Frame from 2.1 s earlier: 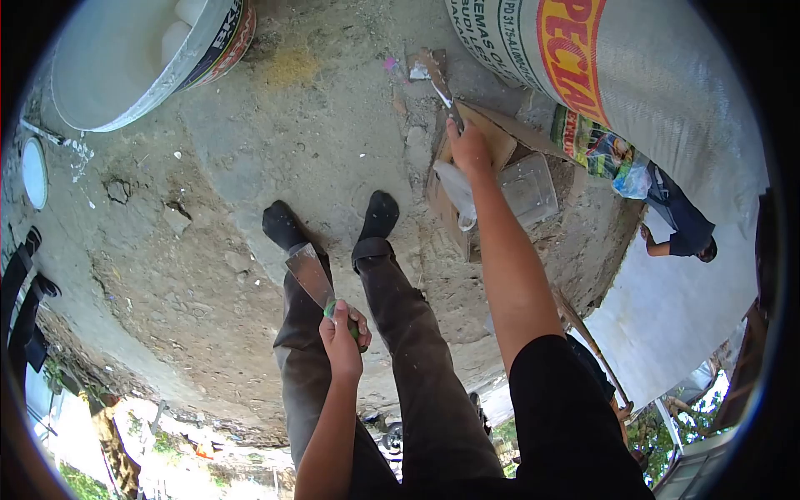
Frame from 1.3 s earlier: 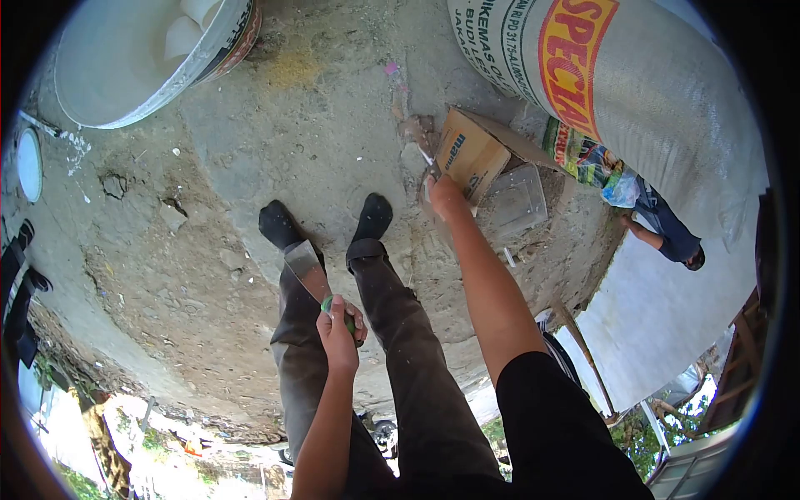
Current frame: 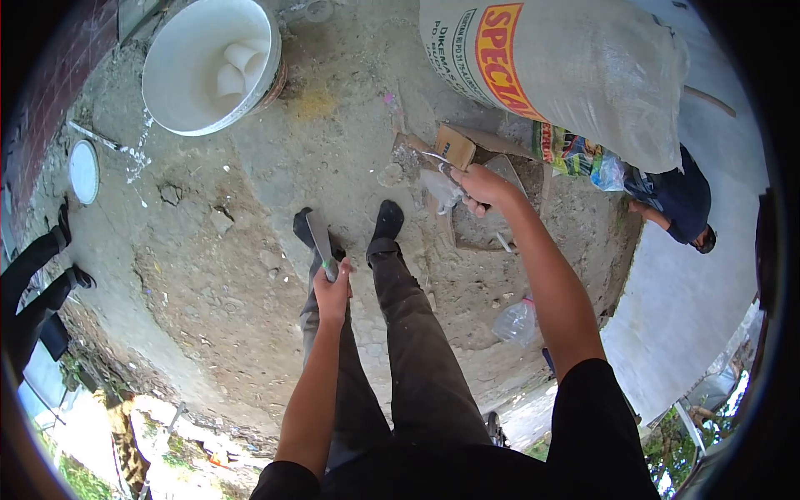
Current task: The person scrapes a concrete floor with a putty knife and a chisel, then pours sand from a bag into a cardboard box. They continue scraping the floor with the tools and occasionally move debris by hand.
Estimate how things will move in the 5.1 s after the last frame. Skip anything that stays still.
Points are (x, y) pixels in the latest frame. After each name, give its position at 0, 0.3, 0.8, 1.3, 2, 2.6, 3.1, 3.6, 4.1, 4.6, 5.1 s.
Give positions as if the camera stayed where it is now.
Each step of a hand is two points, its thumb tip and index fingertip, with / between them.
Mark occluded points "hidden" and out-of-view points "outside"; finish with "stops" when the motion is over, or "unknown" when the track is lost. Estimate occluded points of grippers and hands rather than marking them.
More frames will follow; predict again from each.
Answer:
putty knife with green handle: (326, 252) (347, 185) (384, 174) (356, 182) (408, 186) (438, 169) (474, 176) (516, 199) (402, 211) (271, 281) (298, 349)
small wooden-handled hoe: (440, 162) (456, 166) (510, 182) (558, 229) (555, 250) (542, 282) (545, 286) (546, 283) (548, 280) (510, 278) (468, 308)
small translucent white plastic bag: (440, 190) (440, 190) (440, 190) (440, 190) (440, 190) (440, 190) (440, 190) (458, 202) (409, 196) (335, 208) (335, 208)
left hand: (347, 258)/(347, 266) (376, 199)/(367, 200) (410, 194)/(398, 197) (383, 201)/(373, 200) (429, 206)/(421, 209) (449, 194)/(441, 191) (492, 208)/(482, 205) (527, 222)/(521, 220) (418, 237)/(410, 235) (295, 296)/(289, 299) (305, 360)/(306, 360)
right hand: (453, 171)/(465, 191) (480, 185)/(483, 203) (540, 216)/(534, 229) (564, 266)/(557, 270) (537, 281)/(532, 283) (528, 305)/(516, 309) (531, 308)/(519, 313) unknown

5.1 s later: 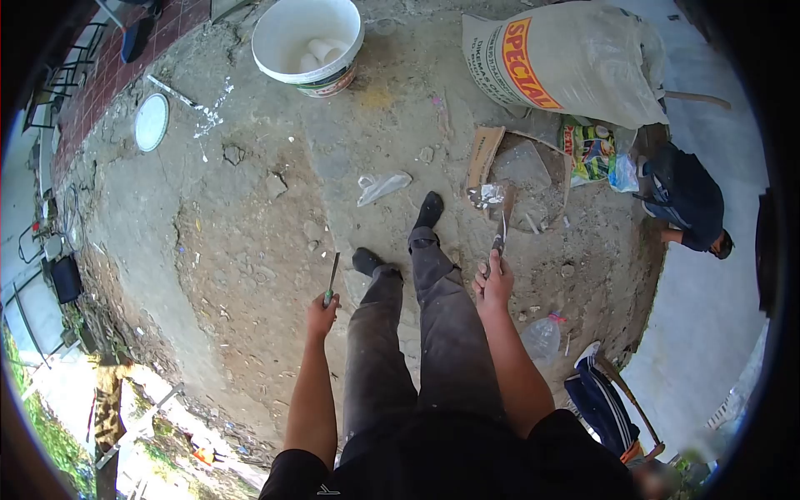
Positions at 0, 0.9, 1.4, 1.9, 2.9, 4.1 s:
putty knife with green handle: (331, 284) (443, 210) (375, 267) (351, 318) (403, 195) (402, 201)
small wooden-handled hoe: (502, 225) (495, 239) (466, 234) (485, 202) (472, 96) (497, 108)
left hand: (336, 295)/(336, 299) (452, 227)/(445, 238) (377, 279)/(369, 286) (359, 330)/(356, 340) (409, 204)/(406, 215) (412, 209)/(411, 219)
right hand: (496, 250)/(491, 258) (487, 261)/(482, 269) (462, 264)/(469, 264) (498, 242)/(508, 231) (497, 109)/(483, 101) (509, 117)/(505, 109)

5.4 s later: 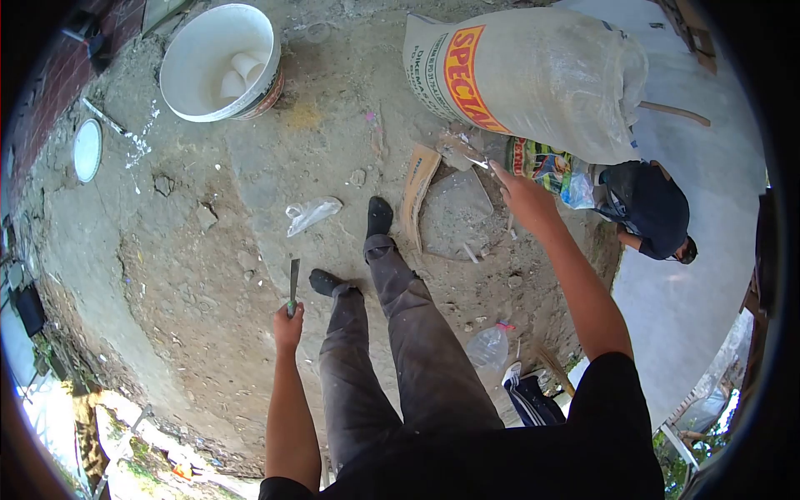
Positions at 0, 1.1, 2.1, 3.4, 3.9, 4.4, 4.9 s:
putty knife with green handle: (292, 291) (302, 286) (333, 246) (322, 297) (318, 304) (301, 312) (314, 306)
small wooden-handled hoe: (472, 157) (467, 176) (390, 97) (395, 178) (395, 186) (376, 188) (383, 190)
left hand: (300, 304)/(299, 314) (308, 301)/(303, 308) (340, 256)/(338, 266) (331, 305)/(331, 315) (326, 313)/(326, 323) (308, 324)/(308, 332) (321, 316)/(320, 326)
right hand: (508, 193)/(495, 165) (476, 221)/(485, 193) (395, 109)/(400, 99) (399, 204)/(406, 184) (395, 221)/(406, 197) (398, 209)/(390, 191) (399, 196)/(394, 185)

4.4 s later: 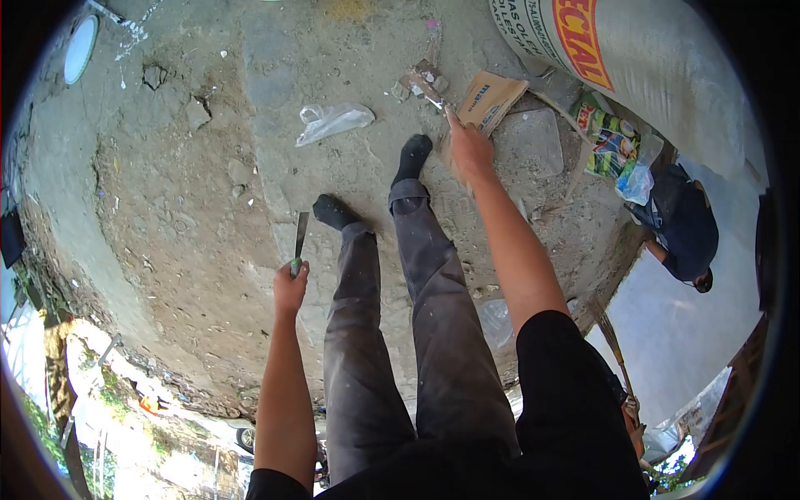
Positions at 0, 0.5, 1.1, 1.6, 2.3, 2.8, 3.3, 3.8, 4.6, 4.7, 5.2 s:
putty knife with green handle: (299, 246) (318, 240) (331, 198) (313, 223) (308, 244) (309, 242) (296, 250) (294, 259) (297, 233) (296, 236) (300, 205)
small wooden-handled hoe: (436, 99) (442, 105) (464, 83) (454, 108) (434, 125) (428, 122) (474, 128) (583, 163) (585, 194) (583, 191) (523, 45)
left hand: (307, 264)/(304, 275) (325, 255)/(322, 269) (339, 214)/(335, 229) (320, 238)/(315, 251) (316, 259)/(313, 271) (317, 258)/(313, 271) (303, 271)/(298, 277) (297, 280)/(290, 287) (301, 257)/(290, 260) (299, 262)/(289, 264) (303, 228)/(295, 235)
right hand: (460, 133)/(453, 108) (464, 117)/(457, 103) (451, 125)/(469, 101) (442, 153)/(458, 124) (448, 160)/(441, 132) (454, 135)/(445, 126) (521, 153)/(501, 142) (610, 237)/(610, 201) (564, 249)/(561, 232) (571, 244)/(559, 229) (528, 91)/(522, 87)

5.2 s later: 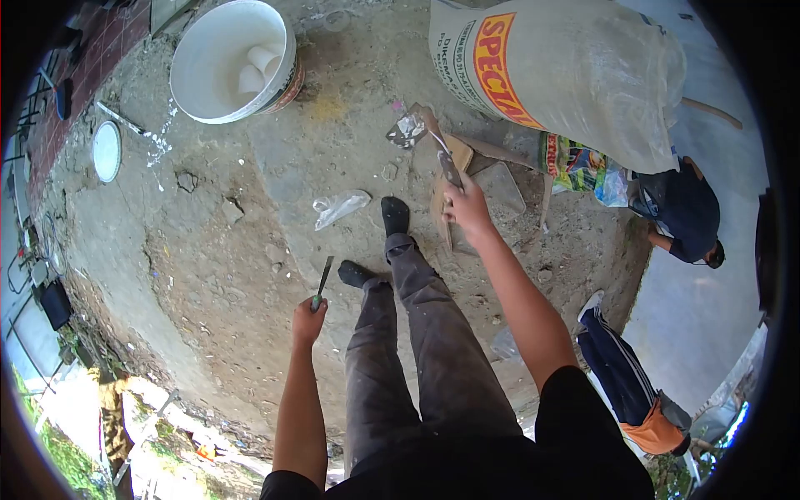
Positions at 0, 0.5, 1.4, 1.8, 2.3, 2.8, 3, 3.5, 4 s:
putty knife with green handle: (321, 286) (348, 259) (338, 293) (319, 320) (334, 327) (355, 333) (349, 335) (385, 319) (414, 321)
small wooden-handled hoe: (440, 145) (428, 95) (417, 185) (415, 211) (417, 252) (452, 300) (480, 290) (499, 301) (528, 354)
left hand: (326, 301)/(321, 305) (353, 271)/(351, 282) (346, 302)/(345, 312) (326, 330)/(326, 338) (339, 337)/(336, 344) (360, 344)/(356, 352) (353, 347)/(347, 354) (382, 333)/(373, 337) (410, 333)/(400, 332)
right hand: (447, 184)/(447, 178) (432, 108)/(437, 93) (426, 205)/(428, 187) (432, 236)/(426, 219) (427, 266)/(428, 261) (486, 327)/(470, 309) (515, 325)/(503, 307) (483, 345)/(502, 334) (519, 354)/(514, 359)

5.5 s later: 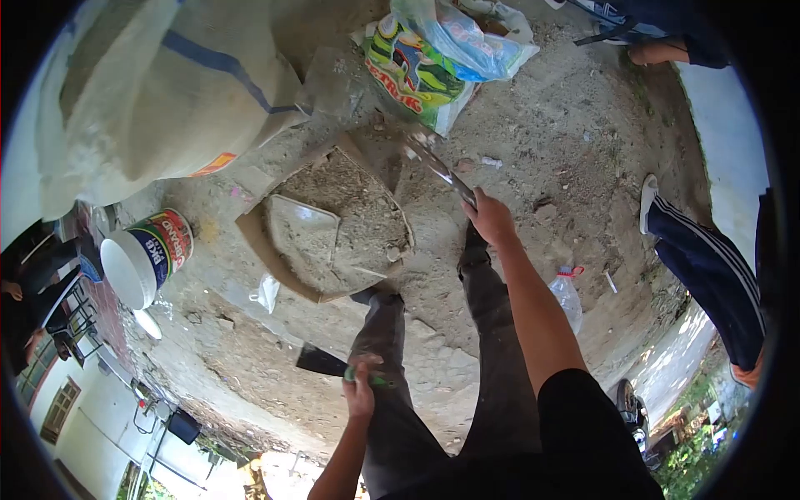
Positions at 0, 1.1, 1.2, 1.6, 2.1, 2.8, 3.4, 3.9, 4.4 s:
putty knife with green handle: (335, 367) (386, 365) (387, 366) (389, 368) (394, 372) (405, 367) (403, 374) (402, 375) (403, 367)
small wooden-handled hoe: (440, 169) (397, 158) (395, 164) (401, 178) (411, 205) (476, 251) (311, 275) (337, 252) (470, 208)
left hand: (362, 364)/(378, 364) (407, 374)/(409, 368) (406, 373)/(409, 369) (404, 374)/(406, 373) (407, 376)/(408, 376) (415, 374)/(408, 377) (417, 379)/(412, 381) (416, 381)/(414, 383) (419, 374)/(407, 385)
right hand: (465, 203)/(477, 194) (401, 182)/(412, 189) (399, 189)/(412, 196) (417, 207)/(422, 206) (420, 218)/(423, 225) (506, 261)/(495, 281) (322, 319)/(322, 333) (350, 322)/(356, 322) (470, 254)/(478, 254)

